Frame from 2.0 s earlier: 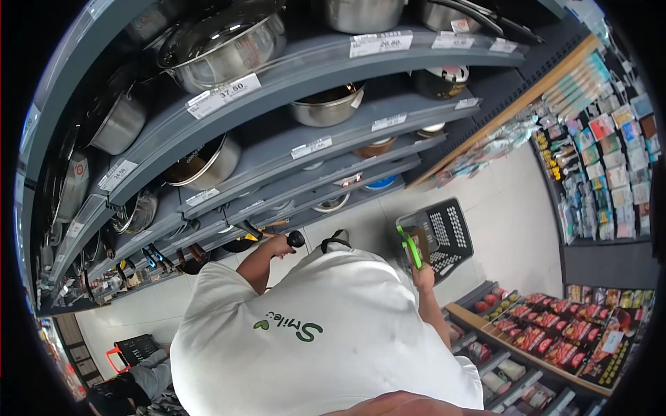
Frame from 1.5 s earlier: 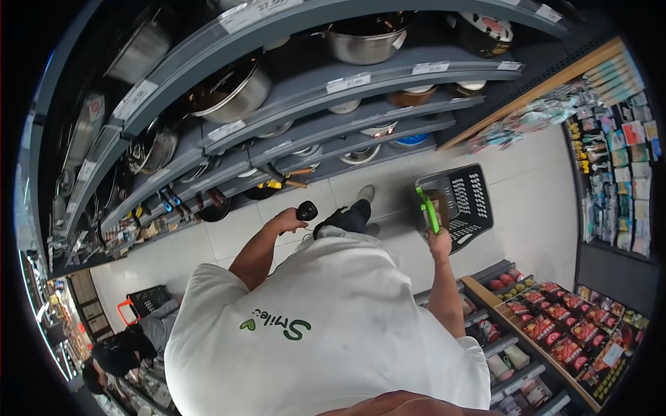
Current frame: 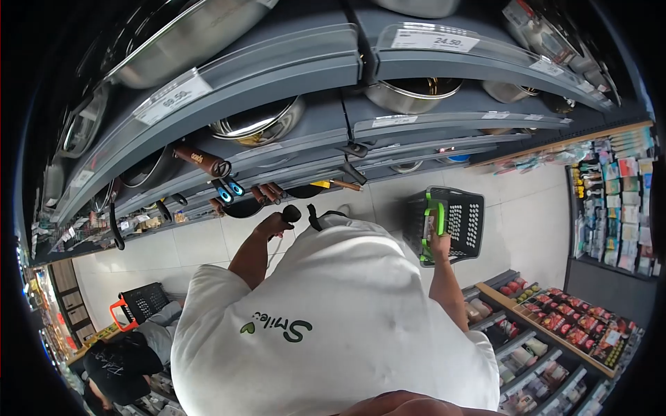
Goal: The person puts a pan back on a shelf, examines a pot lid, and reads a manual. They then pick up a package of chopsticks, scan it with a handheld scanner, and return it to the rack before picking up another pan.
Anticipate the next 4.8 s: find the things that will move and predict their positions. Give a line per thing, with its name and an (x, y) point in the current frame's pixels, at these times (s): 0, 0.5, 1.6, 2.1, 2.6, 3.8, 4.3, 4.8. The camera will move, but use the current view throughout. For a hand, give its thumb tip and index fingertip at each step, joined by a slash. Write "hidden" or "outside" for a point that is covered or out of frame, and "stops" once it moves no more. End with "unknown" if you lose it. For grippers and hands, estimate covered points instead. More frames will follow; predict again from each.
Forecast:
black shopping basket with green handle: (453, 225) (433, 228) (386, 240) (353, 238) (319, 243) (293, 260) (232, 265) (208, 254)
black handheld barcode scanner: (290, 214) (291, 220) (233, 231) (210, 238) (209, 232) (186, 268) (172, 244) (171, 253)
left hand: (294, 228)/(286, 229) (291, 235)/(284, 235) (234, 244)/(230, 245) (211, 249)/(207, 250) (210, 242)/(209, 241) (188, 279)/(186, 279) (173, 256)/(172, 255) (174, 263)/(174, 263)
right hand: (431, 227)/(431, 232) (403, 248)/(409, 248) (364, 246)/(368, 242) (337, 245)/(340, 246) (301, 246)/(308, 250) (274, 250)/(284, 256) (234, 242)/(243, 235) (182, 201)/(182, 189)

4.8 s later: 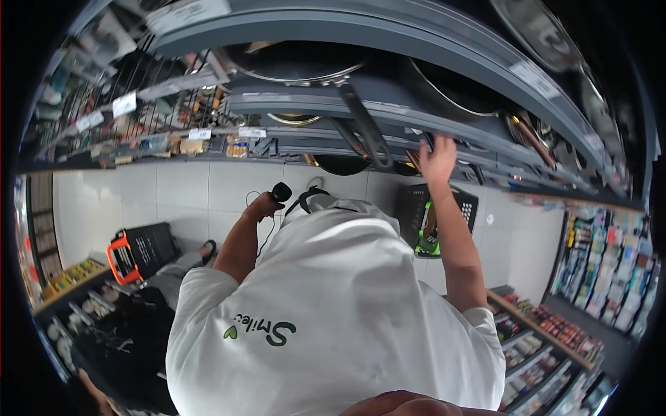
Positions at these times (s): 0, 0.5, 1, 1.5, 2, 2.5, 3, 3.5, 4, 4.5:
black handheld barcode scanner: (280, 192) (267, 195) (248, 157) (254, 135) (313, 150) (413, 160) (465, 169) (463, 159) (476, 155) (476, 164)
yellow Supor frying pan with glass lid: (295, 116) (293, 116) (297, 117) (324, 136) (375, 179) (445, 221) (469, 244) (457, 236) (459, 226) (486, 225)
left hand: (283, 207)/(278, 208) (276, 207)/(271, 211) (261, 169)/(258, 173) (271, 139)/(269, 139) (325, 161)/(324, 160) (415, 188)/(415, 169) (460, 207)/(465, 181) (457, 199)/(462, 169) (472, 195)/(476, 164) (474, 201)/(473, 169)
right hand: (421, 144)/(433, 132) (333, 133)/(344, 115) (334, 135)/(343, 131) (361, 188)/(369, 189) (399, 244)/(406, 244) (457, 291)/(461, 291) (469, 324)/(475, 322) (465, 304)/(458, 294) (451, 286)/(441, 286) (463, 282)/(448, 288)

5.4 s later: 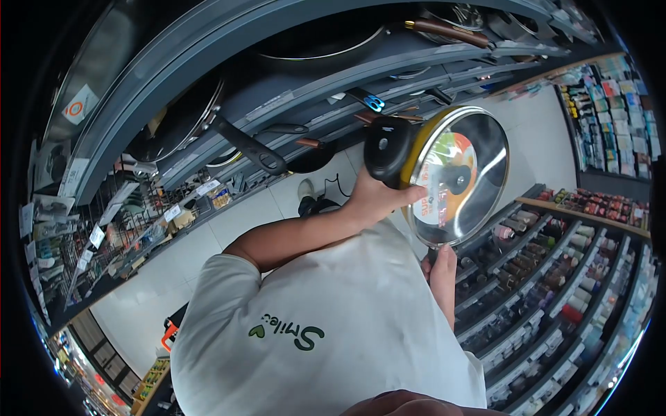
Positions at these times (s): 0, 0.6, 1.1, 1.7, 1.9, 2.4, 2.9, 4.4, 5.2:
black handheld barcode scanner: (388, 149) (403, 154) (423, 158) (434, 164) (433, 163) (430, 168) (420, 167) (479, 93) (512, 107)
yellow Supor frying pan with glass lid: (456, 177) (459, 184) (483, 180) (490, 180) (492, 176) (494, 179) (492, 178) (543, 156) (560, 169)
left hand: (425, 195)/(418, 157) (428, 190)/(421, 167) (446, 190)/(438, 159) (458, 195)/(449, 161) (457, 195)/(447, 160) (455, 198)/(445, 170) (444, 202)/(435, 168) (501, 136)/(494, 101) (517, 169)/(519, 112)
right hand: (445, 241)/(428, 250) (435, 253)/(432, 247) (463, 253)/(460, 240) (473, 249)/(471, 243) (477, 249)/(473, 242) (478, 255)/(475, 238) (476, 257)/(474, 240) (492, 231)/(491, 228) (492, 242)/(491, 238)

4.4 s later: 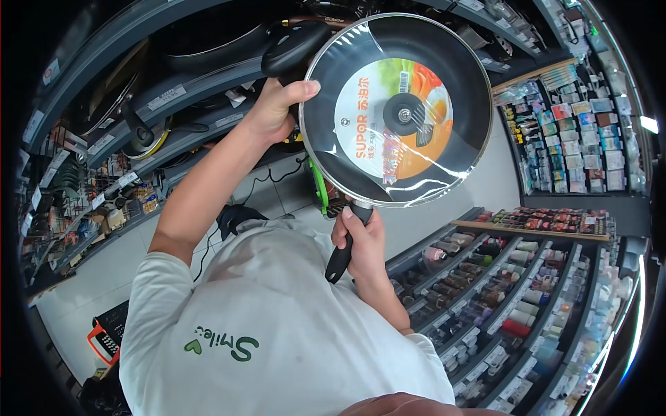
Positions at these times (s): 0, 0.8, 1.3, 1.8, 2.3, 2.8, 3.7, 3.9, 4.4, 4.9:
black handheld barcode scanner: (293, 50) (289, 38) (282, 36) (257, 128) (175, 166) (115, 188) hidden hidden hidden (112, 190)
yellow Supor frying pan with glass lid: (396, 110) (415, 114) (416, 105) (342, 145) (229, 167) (144, 163) (138, 150) stops
left hand: (315, 84)/(328, 63) (305, 97)/(326, 52) (306, 100)/(324, 50) (289, 168)/(283, 125) (197, 174)/(196, 168) (127, 183)/(129, 179) (120, 149)/(120, 147) (119, 147)/(119, 145) (124, 157)/(122, 156) (123, 194)/(122, 195)
right hand: (345, 209)/(347, 207) (342, 220)/(343, 217) (346, 216)/(347, 212) (340, 228)/(344, 226) (271, 223)/(272, 214) (188, 193)/(196, 187) (170, 136)/(183, 133) (171, 129)/(185, 129) (172, 126)/(180, 123) (129, 107)/(137, 112)

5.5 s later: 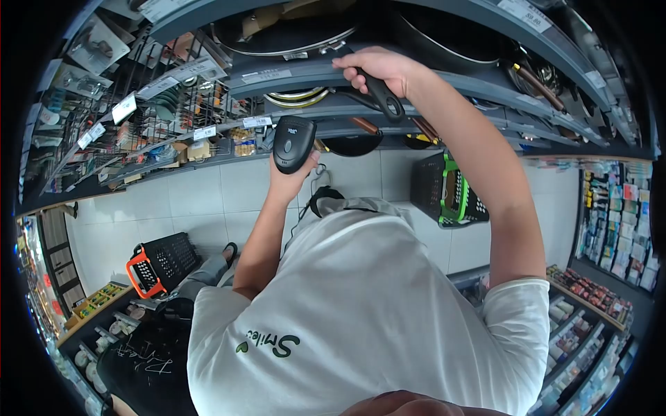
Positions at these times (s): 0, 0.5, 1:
black handheld barcode scanner: (293, 144) (252, 133) (226, 119)
large black wok with black handle: (286, 29) (285, 32) (297, 42)
left hand: (315, 156)/(311, 149) (277, 139)/(273, 134) (252, 112)/(243, 95)
right hand: (336, 63)/(338, 70) (333, 66)/(342, 68) (357, 90)/(361, 98)

